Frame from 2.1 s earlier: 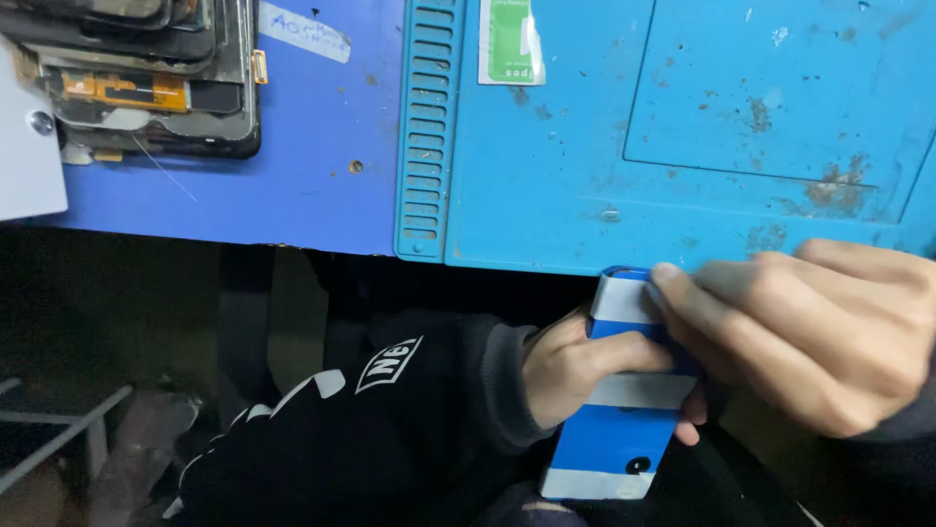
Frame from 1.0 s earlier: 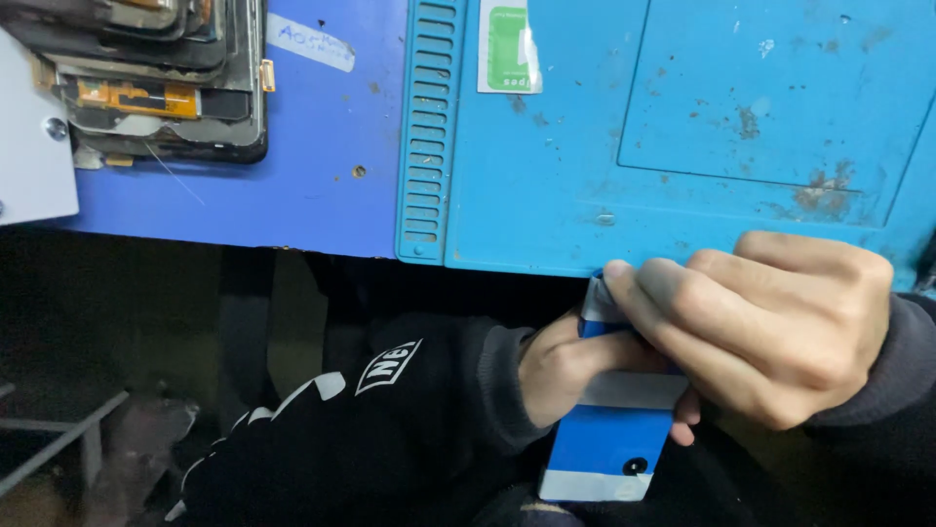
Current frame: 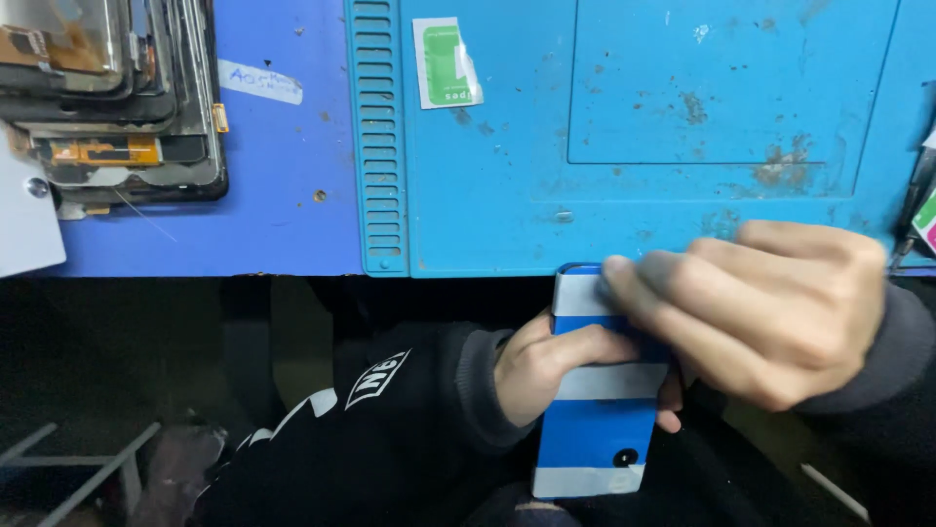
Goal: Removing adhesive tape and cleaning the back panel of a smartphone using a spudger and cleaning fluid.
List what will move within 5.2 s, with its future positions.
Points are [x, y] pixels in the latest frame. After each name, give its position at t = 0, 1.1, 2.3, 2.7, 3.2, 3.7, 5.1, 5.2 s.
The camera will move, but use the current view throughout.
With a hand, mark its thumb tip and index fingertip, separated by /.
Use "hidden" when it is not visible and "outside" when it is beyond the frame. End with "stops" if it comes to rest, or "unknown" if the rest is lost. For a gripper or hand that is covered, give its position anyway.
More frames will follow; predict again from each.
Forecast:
small folded cleaning wipe: hidden [673, 298] [616, 287] [665, 293] [600, 290] [636, 291] [610, 298] [558, 291]

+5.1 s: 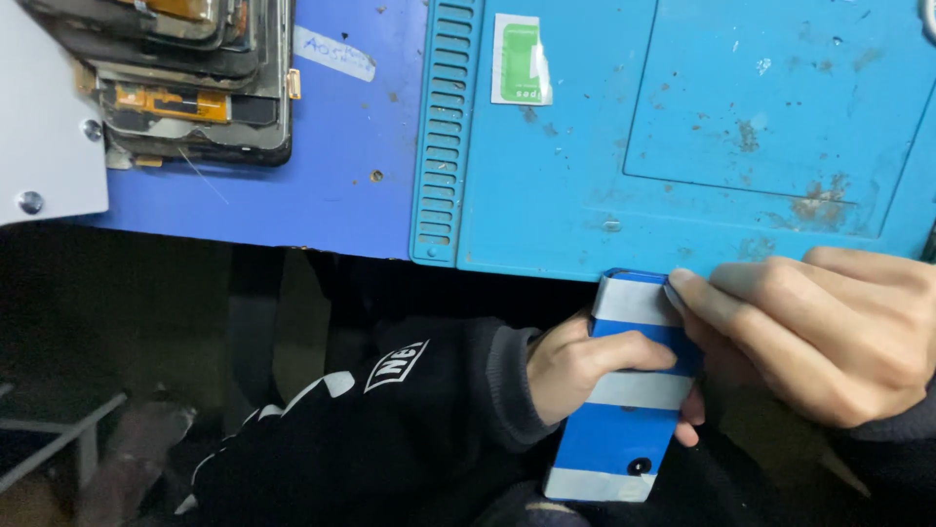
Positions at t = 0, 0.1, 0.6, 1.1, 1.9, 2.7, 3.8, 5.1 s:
blue smartphone with tape strips: [624, 388] [619, 386] [626, 390] [625, 386] hidden [654, 404] [702, 441] [668, 434]
small folded cleaning wipe: [674, 299] [620, 288] [677, 300] [676, 297] hidden hidden hidden hidden
right hand: [686, 347]/[669, 268] [678, 339]/[651, 261] [703, 334]/[676, 265] [712, 335]/[697, 272] unknown

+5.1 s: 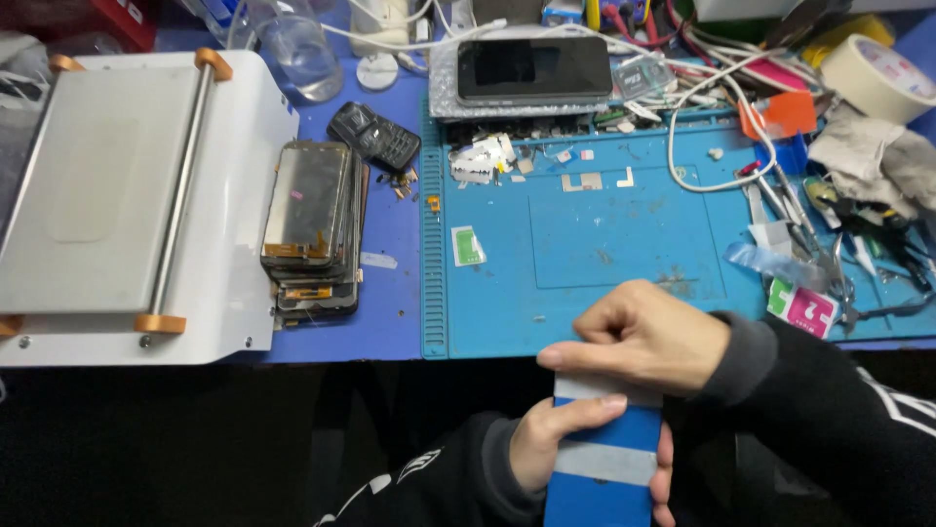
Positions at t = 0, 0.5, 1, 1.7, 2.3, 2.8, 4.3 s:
blue smartphone with tape strips: [604, 461] [592, 450] [606, 441] [590, 427] [589, 446] [616, 366] [540, 253]
left hand: [617, 398]/[646, 459] [604, 397]/[631, 449] [621, 394]/[648, 447] [599, 371]/[629, 427] [608, 383]/[638, 440] [553, 364]/[623, 373] [568, 234]/[556, 205]
right hand: [562, 361]/[631, 371] [660, 384]/[634, 375] [579, 351]/[651, 351] [582, 337]/[632, 342] [539, 345]/[601, 362] [649, 297]/[637, 297] [602, 275]/[609, 301]

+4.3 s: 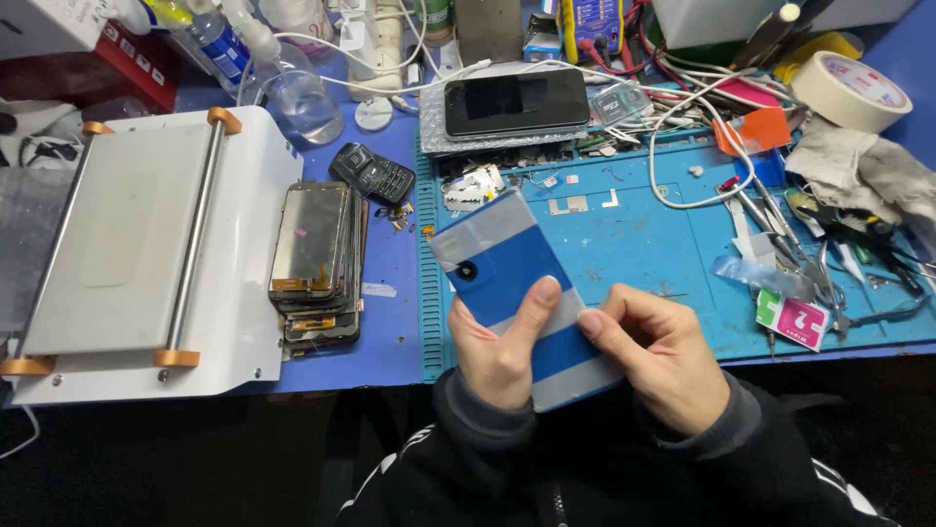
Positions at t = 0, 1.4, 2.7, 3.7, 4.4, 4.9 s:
blue smartphone with tape strips: [526, 303] [531, 301] [548, 321] [497, 295] [482, 292] [483, 295]
left hand: [552, 284]/[539, 256] [564, 291]/[550, 261] [572, 304]/[563, 277] [512, 273]/[499, 249] [491, 271]/[481, 252] [501, 279]/[493, 266]
right hand: [595, 318]/[605, 344] [618, 284]/[615, 331] [599, 298]/[604, 330] [581, 333]/[571, 318] [575, 347]/[560, 317] [579, 328]/[579, 322]

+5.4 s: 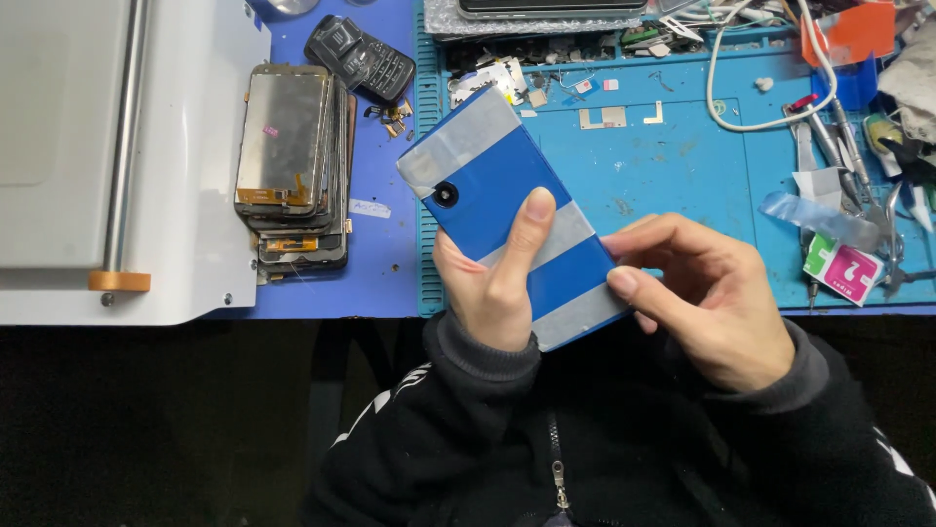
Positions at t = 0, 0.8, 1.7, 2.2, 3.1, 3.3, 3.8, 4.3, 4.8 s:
blue smartphone with tape strips: [518, 222] [528, 225] [537, 240] [557, 247] [504, 252] [591, 295] [612, 311] [598, 290] [589, 291]
left hand: [544, 201]/[524, 169] [512, 191]/[534, 188] [555, 221]/[530, 186] [583, 226]/[560, 203] [519, 231]/[484, 191] [483, 256]/[430, 184] [633, 317]/[638, 237] [591, 283]/[616, 250] [586, 286]/[605, 247]
right hand: [616, 264]/[618, 256] [612, 347]/[601, 257] [612, 255]/[649, 279] [618, 240]/[666, 276] [620, 297]/[606, 271] [696, 305]/[675, 282] [732, 309]/[715, 281] [877, 293]/[876, 296] [842, 322]/[834, 305]

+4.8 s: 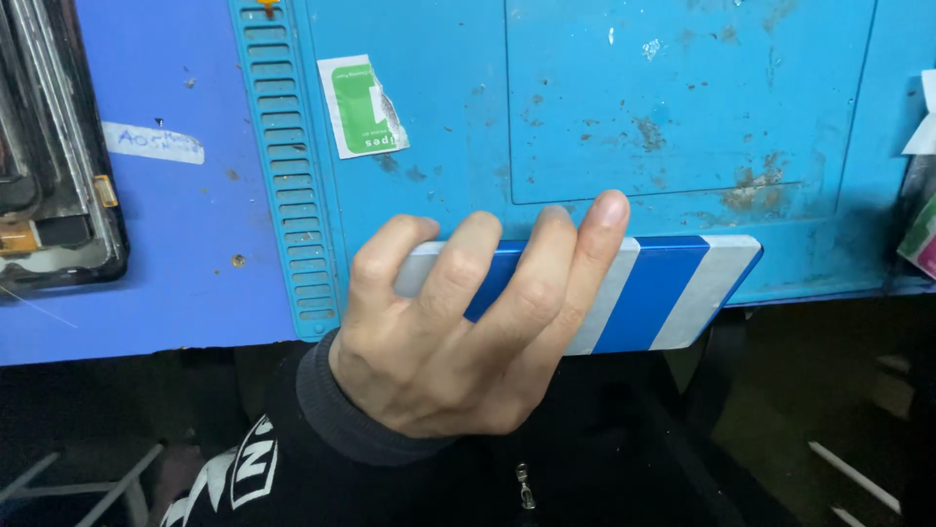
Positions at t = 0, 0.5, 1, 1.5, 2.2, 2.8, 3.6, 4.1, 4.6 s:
blue smartphone with tape strips: [573, 293] [548, 290] [551, 285] [544, 287] [542, 284] [540, 285] [547, 293] [543, 293] [554, 298]
small folded cleaning wipe: hidden [712, 262] [737, 279] [726, 267] [722, 266] [681, 263] [699, 260] [652, 260] [691, 260]
left hand: [567, 275]/[615, 204] [565, 290]/[606, 232] [532, 287]/[572, 228] [530, 290]/[568, 225] [534, 284]/[570, 227] [537, 288]/[566, 221] [545, 298]/[574, 226] [549, 300]/[577, 224] [556, 296]/[594, 221]
right hand: [851, 248]/[849, 225] [739, 271]/[726, 239] [749, 289]/[757, 249] [738, 291]/[751, 249] [737, 296]/[738, 236] [737, 308]/[698, 237] [738, 300]/[705, 241] [720, 275]/[684, 235] [729, 277]/[690, 240]

